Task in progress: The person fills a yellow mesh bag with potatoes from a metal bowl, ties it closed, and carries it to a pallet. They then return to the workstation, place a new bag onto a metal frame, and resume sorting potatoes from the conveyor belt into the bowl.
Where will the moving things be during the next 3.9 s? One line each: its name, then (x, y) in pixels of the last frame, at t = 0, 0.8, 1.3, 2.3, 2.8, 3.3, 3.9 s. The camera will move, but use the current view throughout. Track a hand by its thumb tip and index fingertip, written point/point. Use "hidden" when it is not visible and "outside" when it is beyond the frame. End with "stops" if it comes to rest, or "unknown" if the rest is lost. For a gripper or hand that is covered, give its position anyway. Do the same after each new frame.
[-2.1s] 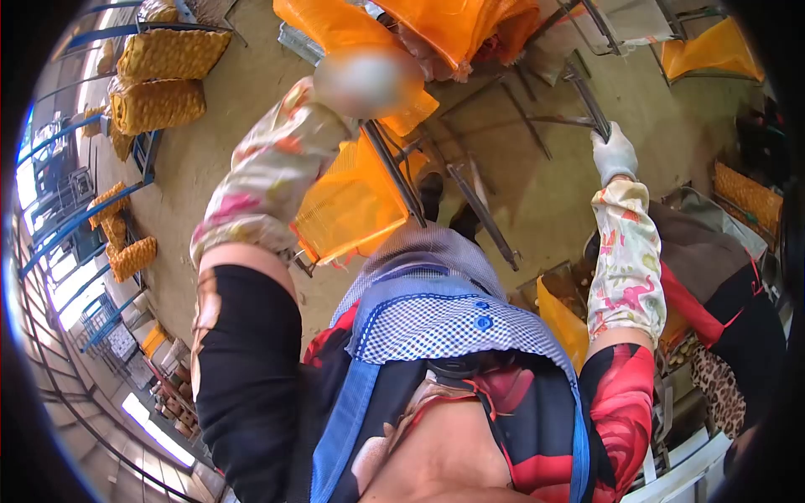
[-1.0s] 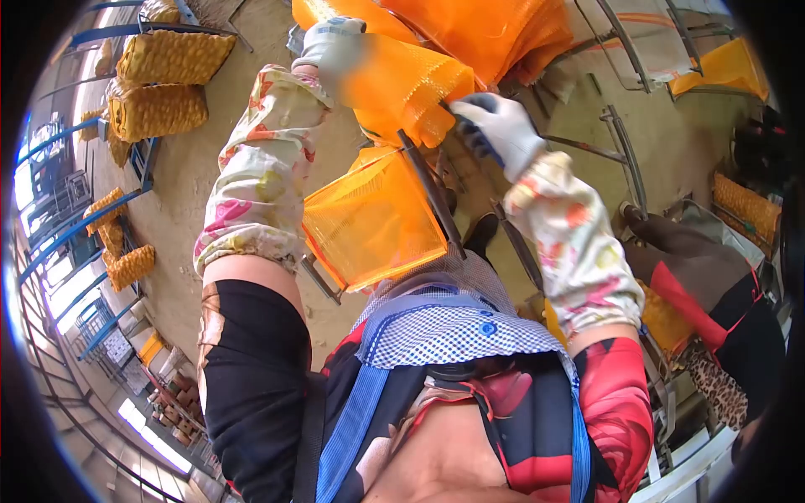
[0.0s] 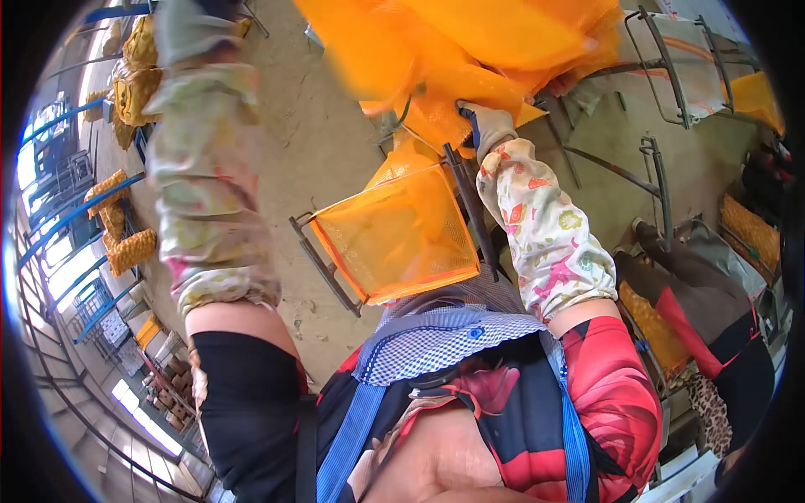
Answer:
yellow mesh bag: (421, 57) (754, 163) (686, 286) (663, 290) (623, 319) (594, 276) (589, 237)
right hand: (458, 99)/(462, 109) (660, 184)/(664, 149) (669, 331)/(682, 305) (695, 369)/(696, 360) (654, 317)/(655, 314) (618, 280)/(621, 275) (615, 283)/(615, 274)

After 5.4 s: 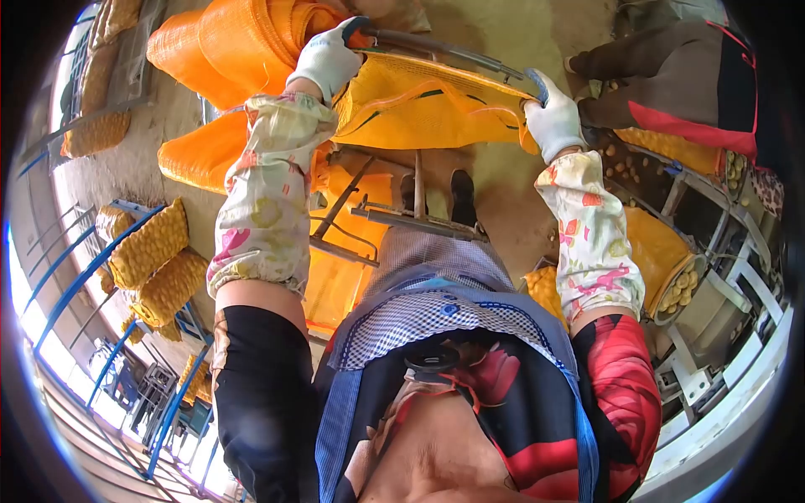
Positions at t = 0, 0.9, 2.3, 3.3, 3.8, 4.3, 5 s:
yellow mesh bag: (428, 107) (436, 97) (428, 93) (437, 146) (428, 162) (431, 163) (427, 180)
metal bag-holder frame: (421, 151) (421, 151) (424, 131) (434, 118) stops
left hand: (354, 52)/(360, 22) (363, 51)/(377, 37) (371, 49)/(377, 36) (362, 161)/(355, 154) (359, 184)/(359, 179) (345, 173)/(347, 175) (335, 176)/(337, 173)
right hand: (531, 99)/(529, 73) (538, 90)/(520, 74) (519, 81)/(513, 74) (508, 191)/(514, 190) (511, 223)/(515, 212) (518, 214)/(524, 221) (524, 228)/(527, 227)

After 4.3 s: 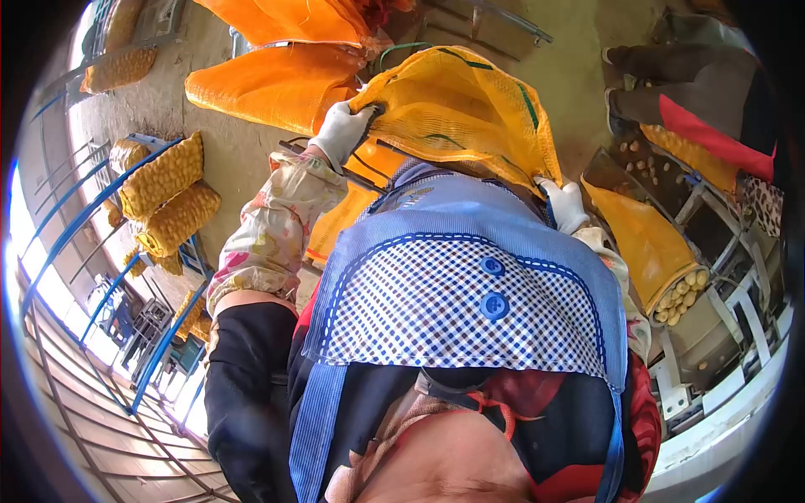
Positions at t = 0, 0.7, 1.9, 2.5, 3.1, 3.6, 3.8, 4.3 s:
yellow mesh bag: (459, 116) (453, 132) (444, 125) (458, 100) (457, 96) (455, 104) (456, 110) (458, 94)
metal bag-holder frame: (465, 63) (465, 63) (465, 63) (465, 63) (472, 70) (460, 86) (456, 96) (460, 97)
left hand: (374, 111)/(376, 114) (364, 113)/(366, 111) (367, 64)/(366, 64) (393, 21)/outside (400, 17)/outside (407, 23)/(421, 4) (415, 21)/outside (412, 25)/(389, 6)
right hand: (537, 178)/(541, 187) (541, 194)/(543, 194) (535, 123)/(536, 121) (550, 84)/(559, 54) (553, 83)/(554, 53) (542, 68)/(545, 51) (526, 73)/(531, 52) (519, 67)/(533, 74)

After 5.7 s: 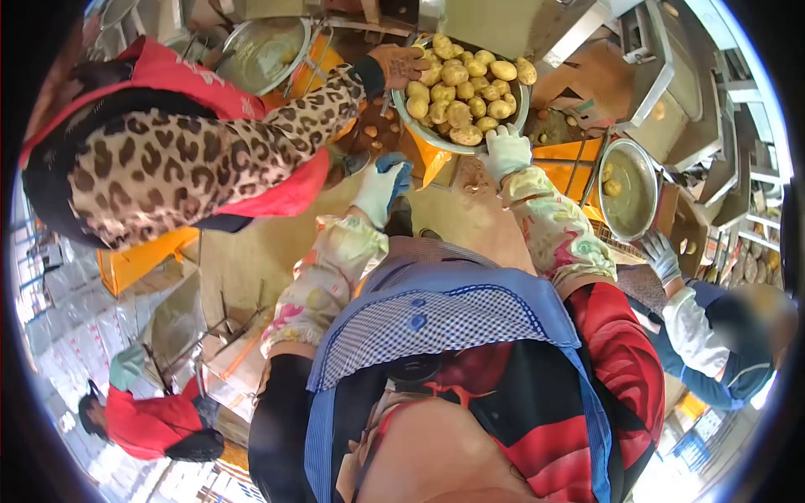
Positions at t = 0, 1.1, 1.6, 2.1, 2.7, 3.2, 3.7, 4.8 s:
metal bowl: (460, 96) (466, 88) (472, 86) (484, 82) (467, 95) (469, 86) (470, 66) (502, 54)
yellow mesh bag with potatoes: (430, 157) (430, 157) (430, 157) (430, 157) (430, 157) (430, 157) (430, 157) (431, 99)
batch of potatoes: (462, 91) (467, 83) (474, 79) (486, 71) (470, 85) (480, 63) hidden hidden
left hand: (402, 165)/(405, 158) (433, 144)/(436, 134) (442, 122)/(441, 123) (446, 95)/(449, 100) (431, 111)/(436, 119) (401, 76)/(422, 102) (398, 104)/(385, 110) (444, 121)/(422, 140)
right hand: (481, 153)/(493, 138) (516, 77)/(532, 69) (520, 95)/(523, 77) (518, 98)/(526, 83) (512, 126)/(509, 103) (518, 113)/(519, 106) (527, 69)/(522, 79) (566, 54)/(551, 56)

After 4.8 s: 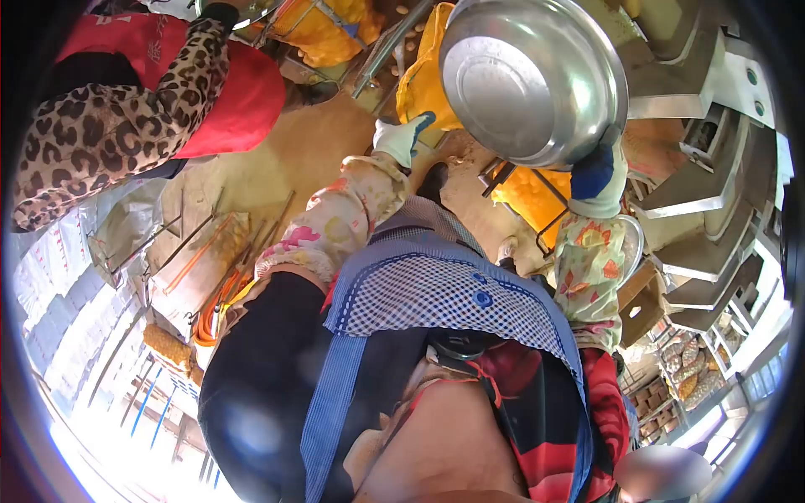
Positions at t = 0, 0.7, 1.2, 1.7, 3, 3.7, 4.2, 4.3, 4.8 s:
metal bowl: (533, 78) (661, 131) (741, 92) (724, 149) stops
yellow mesh bag with potatoes: (425, 82) (471, 86) (482, 91) (481, 92) (443, 61) (446, 78) (457, 90) (460, 91) (456, 100)
left hand: (425, 120)/(397, 124) (436, 148)/(430, 143) (440, 156)/(431, 152) (437, 153)/(428, 142) (364, 89)/(350, 97) (372, 89)/(352, 72) (382, 87)/(368, 69) (383, 89)/(369, 72) (384, 92)/(367, 80)
right hand: (613, 130)/(595, 114) (692, 268)/(701, 243) (728, 138)/(740, 153) (707, 190)/(727, 189) (420, 135)/(420, 132) (486, 159)/(490, 146) (498, 185)/(496, 165) (497, 184)/(497, 167) (491, 182)/(490, 173)

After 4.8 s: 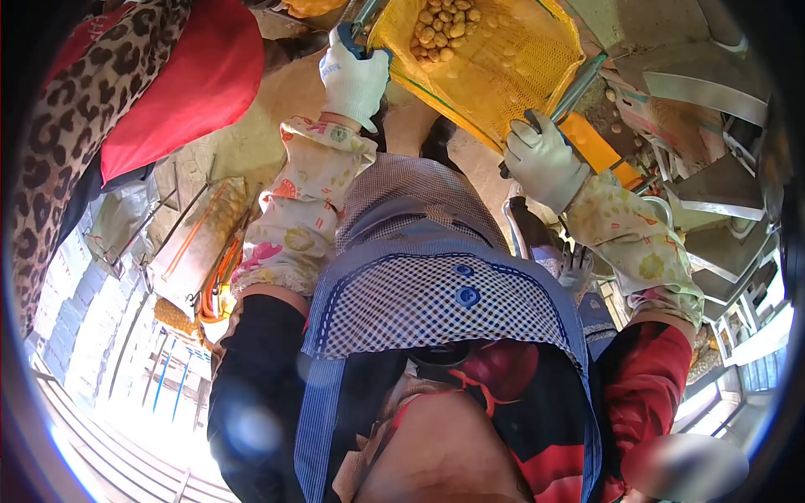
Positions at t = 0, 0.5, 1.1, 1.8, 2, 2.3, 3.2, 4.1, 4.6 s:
metal bowl: (771, 175) (771, 175) (771, 175) (771, 175) (771, 175) (768, 151) (516, 75) (518, 126) (518, 126)
yellow mesh bag with potatoes: (475, 60) (475, 53) (500, 46) (514, 46) stops
left hand: (381, 49)/(359, 35) (383, 51)/(354, 36) (401, 35)/(379, 22) (422, 43)/(386, 25) (402, 52)/(378, 26) (373, 64)/(355, 42) (413, 40)/(435, 48) (354, 177)/(360, 176) (385, 236)/(371, 223)
right hand: (516, 160)/(514, 149) (513, 156)/(516, 134) (519, 158)/(524, 144) (556, 177)/(578, 149) (688, 205)/(678, 176) (758, 196)/(733, 155) (534, 152)/(532, 147) (470, 209)/(476, 205) (447, 200)/(455, 194)

